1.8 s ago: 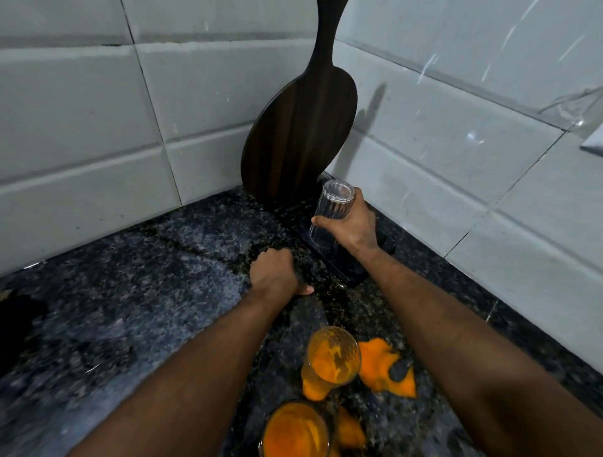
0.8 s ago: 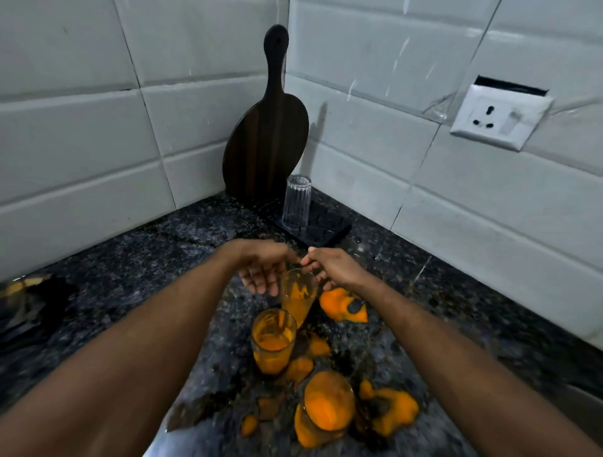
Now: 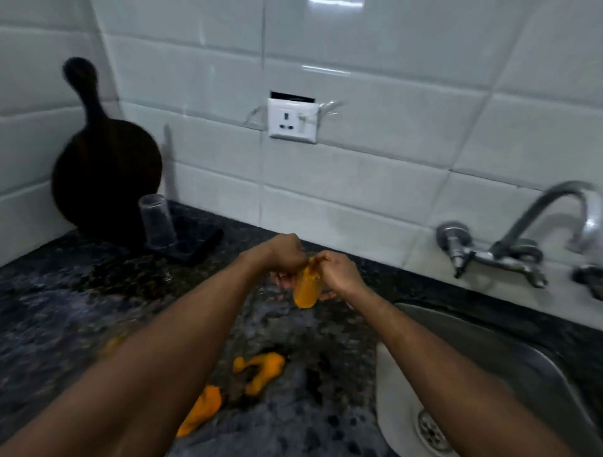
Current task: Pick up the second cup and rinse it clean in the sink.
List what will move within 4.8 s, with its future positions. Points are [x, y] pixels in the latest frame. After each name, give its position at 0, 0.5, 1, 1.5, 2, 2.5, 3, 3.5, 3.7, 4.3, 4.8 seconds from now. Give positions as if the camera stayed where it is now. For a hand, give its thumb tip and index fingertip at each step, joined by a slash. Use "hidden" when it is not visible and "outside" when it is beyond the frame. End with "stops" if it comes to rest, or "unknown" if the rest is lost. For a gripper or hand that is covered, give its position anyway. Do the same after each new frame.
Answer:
small textured clear glass: [308, 284] [476, 303] [491, 301] [493, 301] [499, 309] [490, 299] [485, 300] [493, 293] [492, 302] [490, 298] [485, 297]
tap lever handle: [461, 265] [479, 255] [481, 255] [479, 255] [484, 258] stops
left hand: [305, 262]/[297, 282] [483, 260]/[463, 262] [466, 252]/[455, 256] [465, 249]/[454, 268] [475, 286]/[493, 320] [481, 285]/[489, 302] [496, 276]/[496, 296] [490, 271]/[494, 280] [488, 277]/[489, 286] [492, 269]/[493, 283] [484, 269]/[483, 284]
right hand: [322, 264]/[307, 263] [508, 286]/[492, 286] [529, 283]/[510, 283] [528, 285]/[511, 285] [534, 294]/[515, 294] [539, 307]/[518, 287] [514, 330]/[483, 307] [514, 309]/[511, 287] [513, 325]/[485, 303] [512, 316]/[488, 307] [507, 313]/[485, 297]

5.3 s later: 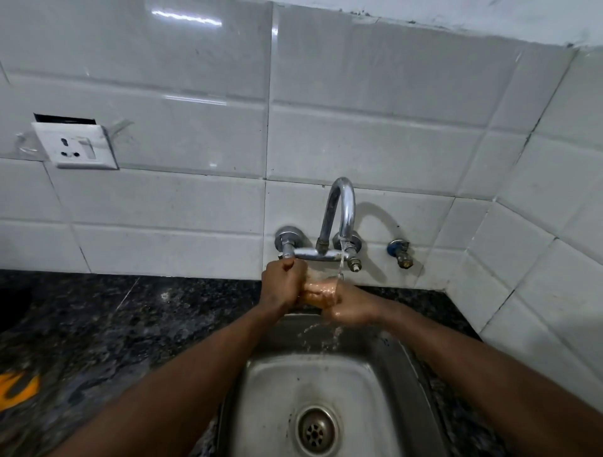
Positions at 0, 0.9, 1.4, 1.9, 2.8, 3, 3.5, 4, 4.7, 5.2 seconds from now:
small textured clear glass: [318, 291] [315, 287] [317, 292] [317, 293] [321, 297] [327, 286] [322, 288] [322, 287] [318, 277] [321, 279]
left hand: [301, 263]/[306, 276] [302, 256]/[305, 272] [296, 268]/[301, 287] [307, 273]/[313, 286] [308, 276]/[312, 291] [308, 265]/[314, 280] [311, 267]/[326, 282] [306, 266]/[312, 278] [308, 255]/[312, 263] [314, 260]/[320, 276]
right hand: [326, 307]/[300, 292] [315, 307]/[288, 291] [329, 310]/[305, 299] [327, 303]/[315, 298] [334, 318]/[306, 318] [336, 305]/[312, 297] [333, 262]/[328, 277] [338, 265]/[333, 281] [331, 253]/[321, 269] [332, 248]/[329, 275]

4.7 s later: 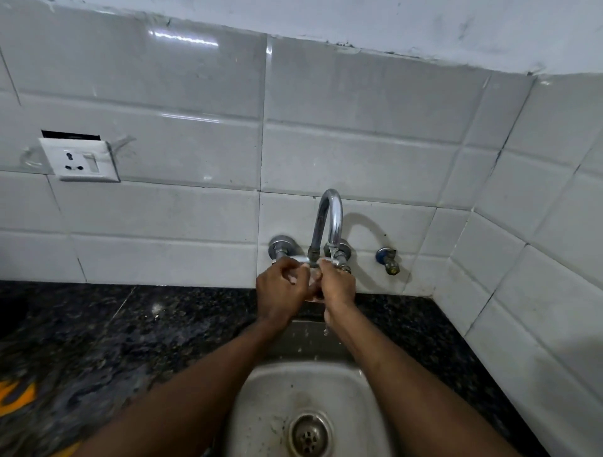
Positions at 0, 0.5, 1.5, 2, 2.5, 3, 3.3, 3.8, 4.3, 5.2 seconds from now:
small textured clear glass: [309, 282] [312, 284] [314, 284] [311, 293] [324, 298] [315, 293] [320, 289] [318, 292] [323, 281] [315, 281]
left hand: [300, 260]/[304, 268] [305, 266]/[312, 281] [301, 262]/[303, 272] [300, 274]/[314, 288] [324, 259]/[316, 270] [313, 261]/[311, 279] [323, 267]/[316, 282] [318, 242]/[320, 275] [313, 275]/[324, 285] [320, 263]/[320, 264]
right hand: [321, 259]/[312, 274] [322, 254]/[320, 280] [329, 256]/[322, 273] [314, 251]/[317, 277] [335, 275]/[323, 284] [307, 309]/[310, 282] [315, 321]/[312, 300] [307, 299]/[315, 255] [314, 268]/[345, 267] [301, 299]/[303, 261]

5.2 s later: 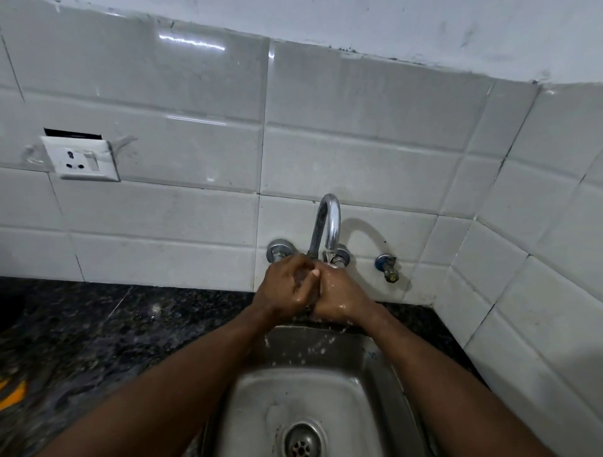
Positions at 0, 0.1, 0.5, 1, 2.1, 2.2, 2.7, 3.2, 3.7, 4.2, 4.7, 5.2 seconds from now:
small textured clear glass: [311, 286] [315, 287] [320, 289] [322, 294] [319, 297] [321, 289] [323, 316] [312, 299] [314, 300] [314, 295] [307, 298] [284, 325]
left hand: [316, 268]/[317, 270] [310, 257]/[312, 269] [314, 257]/[313, 271] [320, 260]/[317, 270] [292, 293]/[302, 313] [299, 288]/[317, 310] [328, 275]/[316, 281] [278, 293]/[288, 311] [275, 305]/[280, 311] [276, 269]/[271, 273] [284, 275]/[296, 295] [317, 289]/[283, 284]
right hand: [297, 305]/[300, 266] [302, 300]/[306, 268] [311, 302]/[310, 281] [306, 304]/[313, 275] [303, 293]/[328, 282] [303, 286]/[328, 282] [334, 293]/[307, 308] [299, 287]/[315, 269] [300, 293]/[310, 265] [298, 288]/[311, 258] [303, 295]/[321, 284] [264, 331]/[273, 312]

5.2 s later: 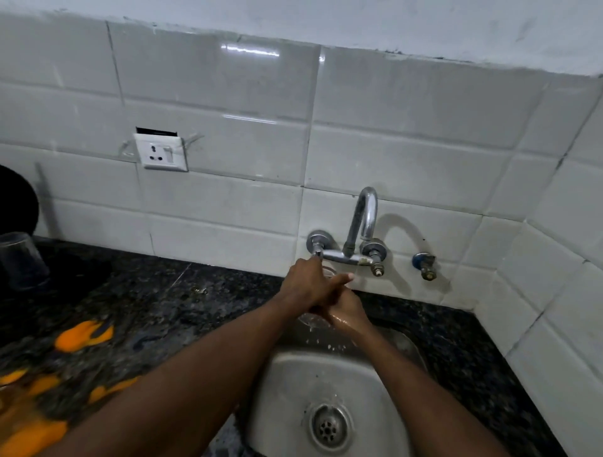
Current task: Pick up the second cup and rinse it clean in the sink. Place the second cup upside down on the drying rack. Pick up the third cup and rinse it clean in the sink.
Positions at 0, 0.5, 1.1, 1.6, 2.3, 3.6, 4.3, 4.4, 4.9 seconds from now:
small textured clear glass: [319, 300] [227, 263] [106, 256] [63, 241] [54, 239] [58, 249] stops
wide clear drinking glass: hidden outside outside outside outside outside outside outside [208, 285]
left hand: [351, 274]/[321, 268] [166, 253]/[165, 256] [43, 306]/[22, 306] [46, 314]/[23, 307] [46, 316]/[25, 304] outside outside outside [199, 270]/[196, 290]
right hand: [301, 306]/[310, 292] [210, 271]/[227, 255] [82, 266]/[107, 244] [42, 253]/[69, 232] [39, 251]/[58, 228] [21, 322]/[22, 311] [14, 353]/[1, 353] [17, 350]/[9, 340] [188, 299]/[203, 264]

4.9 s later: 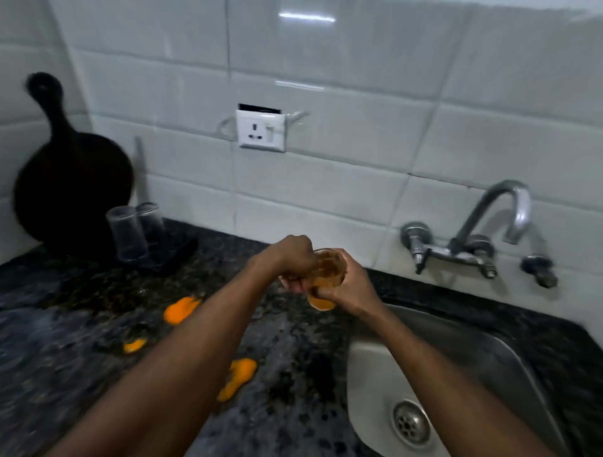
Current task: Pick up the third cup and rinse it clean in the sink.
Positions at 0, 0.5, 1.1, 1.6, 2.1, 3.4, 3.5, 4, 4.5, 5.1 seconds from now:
wide clear drinking glass: [325, 279] [460, 302] [463, 293] [464, 295] [454, 300] [441, 296] [443, 298] [436, 299] [438, 296] [437, 293]
tap lever handle: [420, 261] [428, 249] [424, 251] stops
left hand: [311, 262]/[307, 282] [443, 251]/[427, 265] [426, 242]/[417, 265] [434, 267]/[413, 290] [435, 288]/[450, 303] [446, 270]/[442, 279] [443, 269]/[442, 278] [430, 270]/[426, 283] [438, 266]/[438, 279] [436, 266]/[436, 277]
right hand: [308, 292]/[316, 256] [445, 297]/[469, 281] [452, 286]/[476, 270] [452, 288]/[477, 269] [464, 294]/[485, 271] [453, 321]/[431, 296] [448, 314]/[430, 300] [451, 309]/[423, 291] [446, 320]/[421, 298] [449, 311]/[427, 291]

